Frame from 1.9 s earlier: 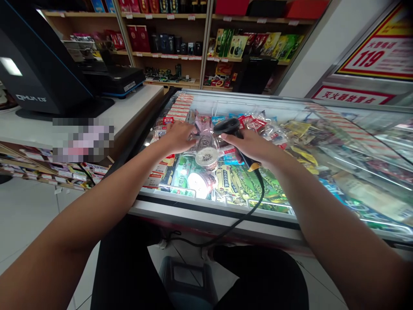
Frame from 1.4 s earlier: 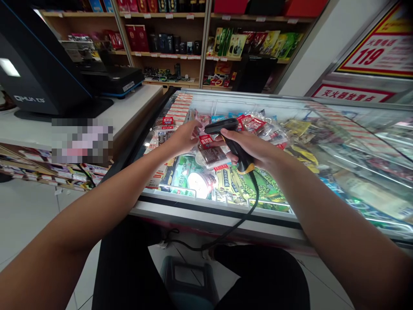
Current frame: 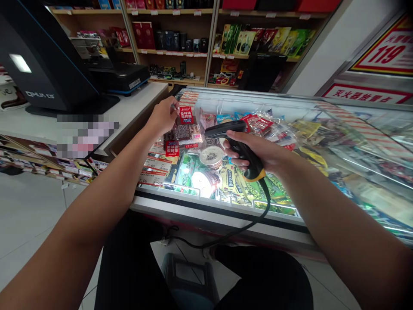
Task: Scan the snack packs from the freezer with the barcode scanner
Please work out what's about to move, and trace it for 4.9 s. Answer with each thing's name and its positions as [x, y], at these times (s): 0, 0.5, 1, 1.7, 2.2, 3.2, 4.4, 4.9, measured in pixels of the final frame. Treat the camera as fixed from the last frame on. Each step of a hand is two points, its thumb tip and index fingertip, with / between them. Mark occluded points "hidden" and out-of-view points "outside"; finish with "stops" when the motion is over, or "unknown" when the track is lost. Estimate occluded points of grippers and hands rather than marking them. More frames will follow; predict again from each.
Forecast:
black and yellow barcode scanner: [240, 146] [242, 144] [241, 145] [266, 149] [274, 153] [276, 125] [244, 141] [248, 140]
clear snack pack with red label: [188, 127] [183, 127] [179, 144] hidden hidden hidden hidden hidden
clear snack pack with red label: hidden hidden hidden [213, 149] [212, 148] [186, 138] hidden hidden
clear snack pack with red label: hidden hidden hidden hidden hidden [241, 138] [207, 134] [207, 134]
left hand: [178, 112]/[180, 110] [173, 112]/[177, 110] [194, 133]/[194, 127] [212, 152]/[207, 132] [211, 151]/[206, 128] [184, 127]/[191, 120] [209, 145]/[204, 130] [208, 145]/[205, 129]
right hand: [224, 132]/[230, 147] [226, 128]/[230, 144] [221, 144]/[228, 150] [243, 137]/[256, 152] [251, 142]/[265, 160] [254, 120]/[264, 133] [238, 117]/[227, 143] [238, 115]/[230, 141]

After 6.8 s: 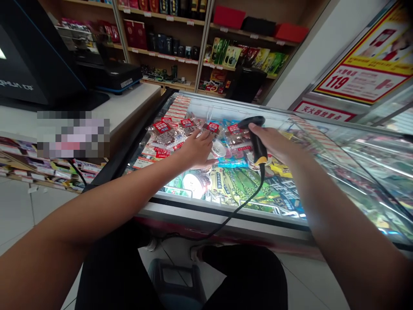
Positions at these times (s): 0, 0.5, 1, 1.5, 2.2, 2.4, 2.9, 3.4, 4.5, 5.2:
black and yellow barcode scanner: [256, 138] [234, 141] [250, 144] [252, 141] [239, 145] [239, 144] [253, 147] [257, 146] hidden hidden
clear snack pack with red label: [236, 137] [220, 137] [217, 136] [216, 137] [205, 128] hidden hidden hidden hidden hidden
clear snack pack with red label: hidden hidden hidden hidden [227, 143] [224, 144] [219, 142] [219, 142] [213, 134] hidden
left hand: [218, 160]/[211, 143] [217, 160]/[223, 143] [216, 159]/[222, 147] [218, 159]/[223, 146] [220, 156]/[218, 139] [218, 157]/[222, 143] [213, 153]/[214, 143] [214, 155]/[223, 151] [217, 156]/[222, 143] [218, 157]/[220, 143]
right hand: [248, 123]/[249, 137] [230, 126]/[223, 140] [245, 125]/[235, 142] [249, 118]/[235, 138] [232, 129]/[223, 143] [239, 123]/[223, 137] [245, 128]/[236, 144] [249, 125]/[240, 144] unknown

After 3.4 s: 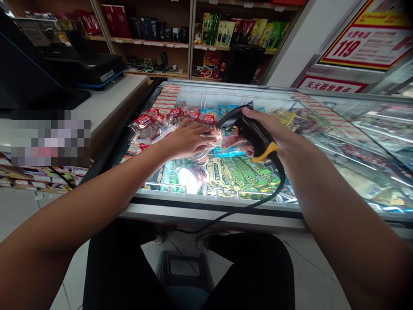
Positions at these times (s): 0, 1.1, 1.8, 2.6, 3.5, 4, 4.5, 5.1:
black and yellow barcode scanner: [252, 131] hidden hidden [236, 135] [251, 132] [253, 130] [249, 132] [245, 135]
clear snack pack with red label: [210, 131] [203, 122] hidden hidden hidden hidden hidden hidden
clear snack pack with red label: hidden hidden hidden [217, 136] [204, 133] [203, 132] [197, 128] hidden
left hand: [207, 146]/[217, 140] [210, 147]/[215, 131] [211, 147]/[213, 131] [212, 150]/[220, 136] [201, 147]/[210, 138] [200, 144]/[208, 139] [201, 145]/[208, 142] [207, 151]/[219, 143]

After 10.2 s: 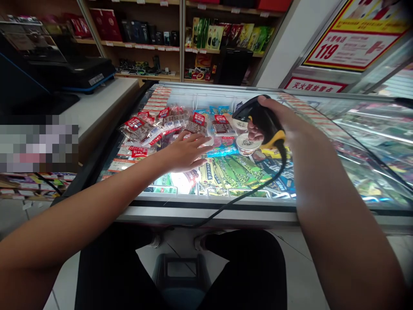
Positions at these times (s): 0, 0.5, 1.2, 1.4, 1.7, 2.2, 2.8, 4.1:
black and yellow barcode scanner: [263, 119] [262, 121] [233, 133] [233, 133] [233, 133] [233, 133] [232, 131] [194, 139]
clear snack pack with red label: [223, 126] [223, 126] [223, 126] [223, 126] [223, 126] [223, 126] [223, 126] [230, 121]
left hand: [206, 159]/[215, 148] [205, 159]/[216, 147] [184, 112]/[163, 67] [171, 100]/[129, 40] [182, 110]/[168, 74] [135, 78]/[154, 116] [174, 94]/[179, 127] [202, 143]/[199, 145]
right hand: [253, 97]/[250, 123] [249, 105]/[247, 124] [244, 100]/[277, 59] [225, 115]/[253, 59] [215, 119]/[217, 93] [288, 72]/[257, 122] [223, 135]/[240, 141] [226, 125]/[233, 117]

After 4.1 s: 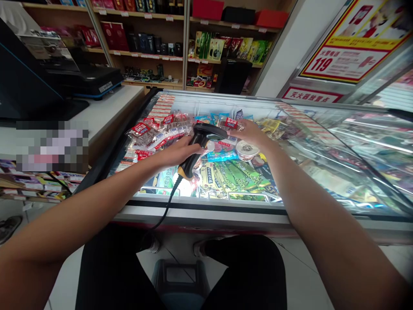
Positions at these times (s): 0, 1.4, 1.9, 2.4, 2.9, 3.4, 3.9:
black and yellow barcode scanner: [197, 145] [190, 136] [194, 142] [198, 150] [197, 149] [190, 140] [191, 139]
clear snack pack with red label: [199, 132] [199, 132] [215, 136] [230, 123] [230, 122] [241, 132] [244, 131]
clear snack pack with red label: [230, 128] [258, 135] stops
left hand: [204, 149]/[201, 150] [196, 127]/[194, 136] [202, 135]/[195, 146] [210, 146]/[198, 154] [209, 147]/[196, 154] [198, 134]/[193, 144] [200, 133]/[193, 142]
right hand: [226, 132]/[233, 124] [213, 132]/[213, 120] [210, 146]/[215, 126] [230, 124]/[232, 114] [232, 124]/[234, 112] [216, 136]/[217, 126] [210, 133]/[214, 133]

